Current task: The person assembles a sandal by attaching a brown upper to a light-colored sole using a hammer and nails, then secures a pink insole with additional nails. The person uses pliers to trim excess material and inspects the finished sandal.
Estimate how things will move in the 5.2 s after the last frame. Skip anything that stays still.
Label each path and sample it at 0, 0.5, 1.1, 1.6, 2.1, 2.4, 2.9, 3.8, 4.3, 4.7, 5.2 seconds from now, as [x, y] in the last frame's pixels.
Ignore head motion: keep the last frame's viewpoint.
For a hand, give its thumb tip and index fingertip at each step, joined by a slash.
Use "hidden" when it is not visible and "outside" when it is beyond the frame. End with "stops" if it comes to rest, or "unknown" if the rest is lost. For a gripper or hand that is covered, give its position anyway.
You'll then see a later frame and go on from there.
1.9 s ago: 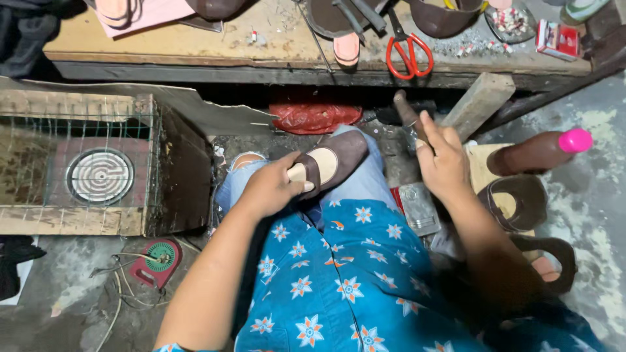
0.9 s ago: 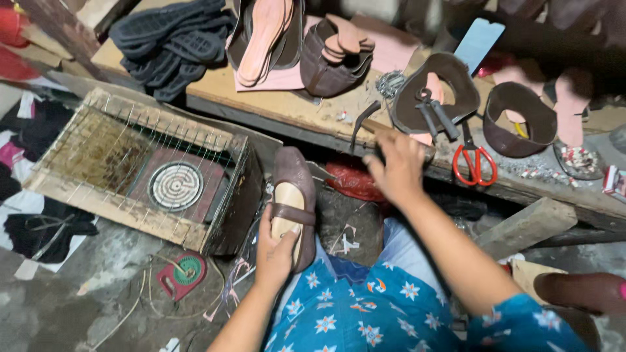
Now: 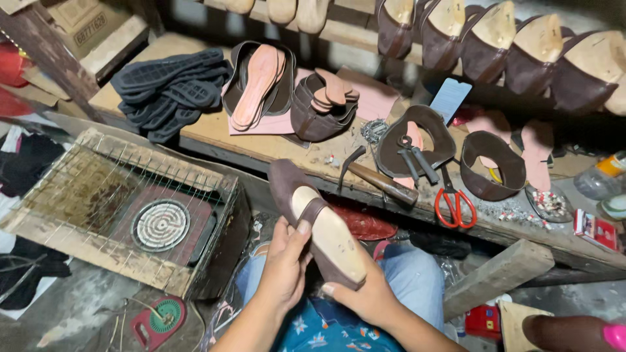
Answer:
brown strap shoe on a wooden last: [317, 223] [366, 5] outside [354, 4] [354, 4] hidden hidden hidden hidden hidden hidden
bare wooden shoe last: hidden outside outside outside [321, 139] [313, 250] [358, 274] [357, 269] [357, 270] [360, 279] [356, 277]
metal pliers: [415, 158] [415, 158] [415, 158] [415, 158] [415, 158] [415, 158] [415, 158] [414, 154] [472, 170] stops
dark brown leather shoe upper: [416, 142] [416, 142] [416, 142] [416, 142] [416, 142] [416, 142] [416, 142] [420, 141] [484, 154] [473, 156] [473, 156]
left hand: [303, 227]/[303, 212] [287, 249]/[276, 238] [288, 242]/[279, 236] [290, 241]/[283, 234] [301, 244]/[296, 228] [320, 251]/[315, 230] [329, 291]/[337, 257] [329, 287]/[330, 250] [331, 289]/[331, 251] [338, 307]/[334, 262] [334, 314]/[331, 263]
right hand: [331, 286]/[347, 232] [348, 40]/[383, 22] [333, 19]/outside [303, 31]/outside [339, 189]/[350, 161] [338, 299]/[339, 270] [388, 262]/[389, 249] [426, 152]/[428, 150] [493, 172]/[498, 170] [420, 172]/[438, 165] [396, 174]/[423, 170]

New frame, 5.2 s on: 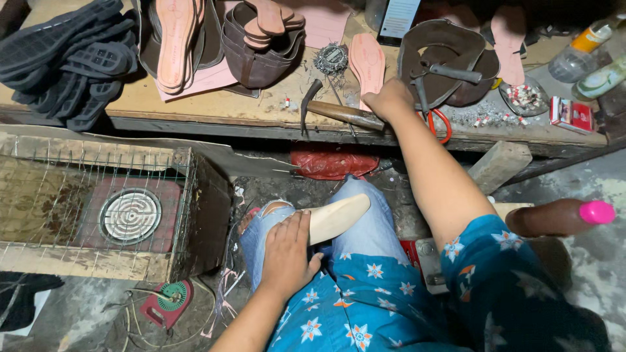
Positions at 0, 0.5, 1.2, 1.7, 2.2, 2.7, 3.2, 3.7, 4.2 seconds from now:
wooden-handled hammer: [335, 111] [335, 111] [335, 111] [335, 111] [332, 111] [354, 130] [338, 170] [336, 188] [371, 183]
bare wooden shoe last: [333, 218] [329, 220] [328, 221] [327, 225] [295, 236] stops
pink insole with brown leather face: [369, 66] [371, 59] [389, 48] [296, 177] [234, 231] [223, 239] [223, 226] [229, 250] [182, 252]
pink insole: hidden [358, 60] [370, 76] stops
left hand: [320, 258]/[304, 211] [320, 253]/[302, 212] [314, 247]/[299, 212] [316, 232]/[307, 201] [246, 229]/[234, 210] [213, 194]/[223, 185] [244, 182]/[261, 186] [233, 180]/[264, 183] [249, 191]/[263, 187]
right hand: [359, 100]/[388, 88] [359, 97]/[396, 85] [382, 93]/[414, 79] [332, 213]/[326, 181] [345, 131]/[357, 112] [348, 152]/[345, 137] [346, 200]/[333, 170] [333, 218]/[323, 211] [366, 207]/[353, 183]

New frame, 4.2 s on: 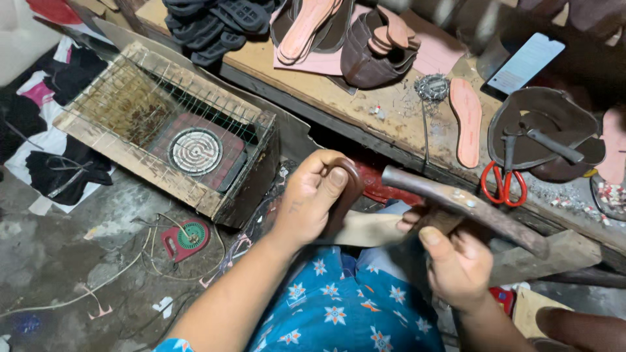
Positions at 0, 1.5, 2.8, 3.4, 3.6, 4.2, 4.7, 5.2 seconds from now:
wooden-handled hammer: [445, 215] [426, 205] [456, 214] [489, 189] [437, 182] [442, 212] [423, 211] [426, 211]
pink insole with brown leather face: [343, 191] [301, 129] [335, 218] [339, 208] [349, 209] [282, 143] [296, 150] [305, 155]
left hand: [342, 173]/[349, 175] [334, 172]/[343, 164] [309, 168]/[318, 166] [356, 215]/[351, 206] [362, 223]/[357, 214] [312, 160]/[320, 145] [326, 187]/[338, 169] [337, 209]/[348, 188]
right hand: [432, 234]/[427, 208] [409, 218]/[399, 221] [454, 233]/[444, 209] [471, 206]/[458, 182] [444, 213]/[437, 192] [425, 222]/[415, 207] [415, 221]/[400, 224] [418, 221]/[407, 213]

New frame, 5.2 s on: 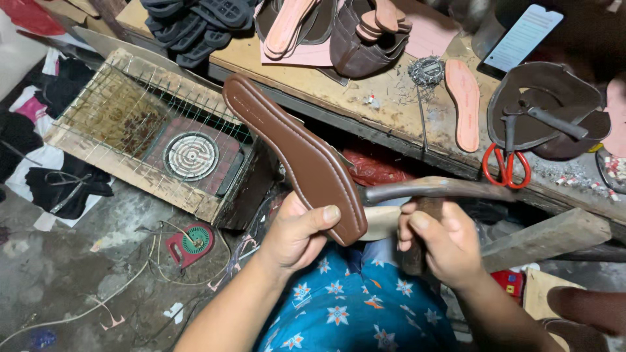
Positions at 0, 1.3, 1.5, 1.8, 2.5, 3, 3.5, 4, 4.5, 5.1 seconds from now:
wooden-handled hammer: [428, 205] [486, 142] stops
bare wooden shoe last: [379, 223] [379, 223] [385, 223] [368, 228] [333, 230] [332, 229] [339, 230] [355, 203] [361, 208] [362, 205]
pink insole with brown leather face: [298, 158] [389, 213] [427, 194] [394, 201] [363, 212] [363, 213] [363, 215] [354, 219] [342, 227] [344, 223]
left hand: [334, 212]/[345, 189] [382, 272]/[385, 252] [350, 263]/[346, 219] [335, 233]/[337, 200] [334, 233]/[333, 196] [333, 232]/[333, 196] [333, 216]/[329, 196] [303, 221]/[304, 203] [292, 231]/[293, 209] [296, 224]/[298, 206]
right hand: [421, 217]/[410, 209] [399, 213]/[374, 191] [436, 187]/[412, 179] [392, 223]/[397, 193] [354, 235]/[349, 199] [350, 236]/[346, 200] [348, 237]/[347, 201] [414, 216]/[416, 205] [396, 233]/[400, 219] [402, 225]/[409, 215]

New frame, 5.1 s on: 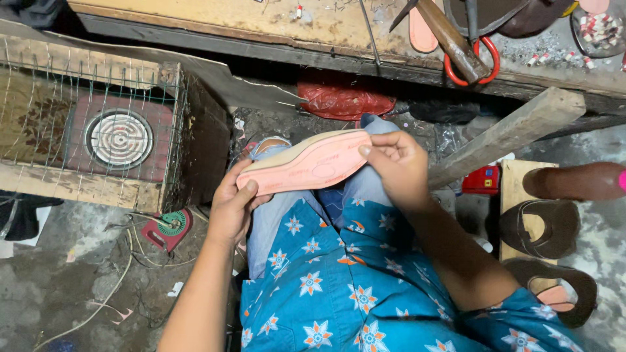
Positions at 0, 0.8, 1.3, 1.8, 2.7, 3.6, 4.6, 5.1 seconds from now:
bare wooden shoe last: [298, 150] [300, 166] [294, 165] [304, 166] [319, 168] [324, 171] [313, 175] [299, 184]
pink insole with brown leather face: [305, 166] [325, 149] [323, 146] [324, 151] [332, 152] [336, 153] [328, 155] [349, 158]
left hand: [254, 181]/[252, 161] [291, 153]/[287, 135] [296, 167]/[287, 133] [299, 174]/[291, 140] [302, 177]/[291, 142] [303, 176]/[294, 142] [301, 179]/[292, 140] [302, 182]/[292, 144]
right hand: [367, 152]/[372, 139] [315, 171]/[310, 136] [319, 169]/[312, 138] [316, 177]/[310, 140] outside [341, 13]/[346, 7] [304, 147]/[297, 139] [290, 158]/[285, 146]

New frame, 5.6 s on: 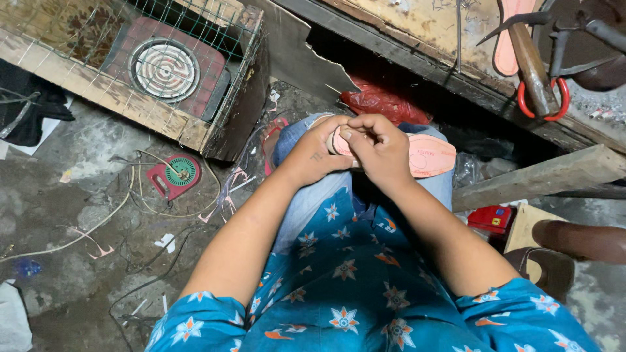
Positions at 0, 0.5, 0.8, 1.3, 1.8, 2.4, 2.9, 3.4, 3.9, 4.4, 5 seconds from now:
wooden-handled hammer: [527, 59] [527, 59] [527, 59] [527, 59] [527, 59] [520, 53] [444, 104] [380, 150] [415, 142] [475, 124] [522, 51]
bare wooden shoe last: [352, 164] hidden hidden hidden hidden [371, 163] [363, 161] [356, 160] [367, 163] [384, 163] [375, 160]
pink insole with brown leather face: [411, 154] [413, 153] [413, 152] [414, 153] [411, 151] [388, 148] [379, 147] [394, 148] [384, 147] [398, 145] [384, 96]
left hand: [354, 164]/[354, 123] [353, 163]/[354, 121] [354, 158]/[355, 125] [350, 163]/[353, 126] [351, 160]/[351, 126] [347, 162]/[350, 126] [350, 162]/[351, 124] [347, 159]/[352, 119] [349, 162]/[349, 125] [357, 165]/[357, 129] [371, 177]/[387, 150]
right hand: [347, 134]/[351, 126] [339, 146]/[341, 140] [336, 152]/[334, 141] [337, 139]/[341, 132] [334, 138]/[335, 132] [510, 95]/[536, 73] [431, 143]/[436, 133] [384, 182]/[388, 163] [398, 174]/[392, 171] [462, 157]/[472, 132] [492, 89]/[521, 67]

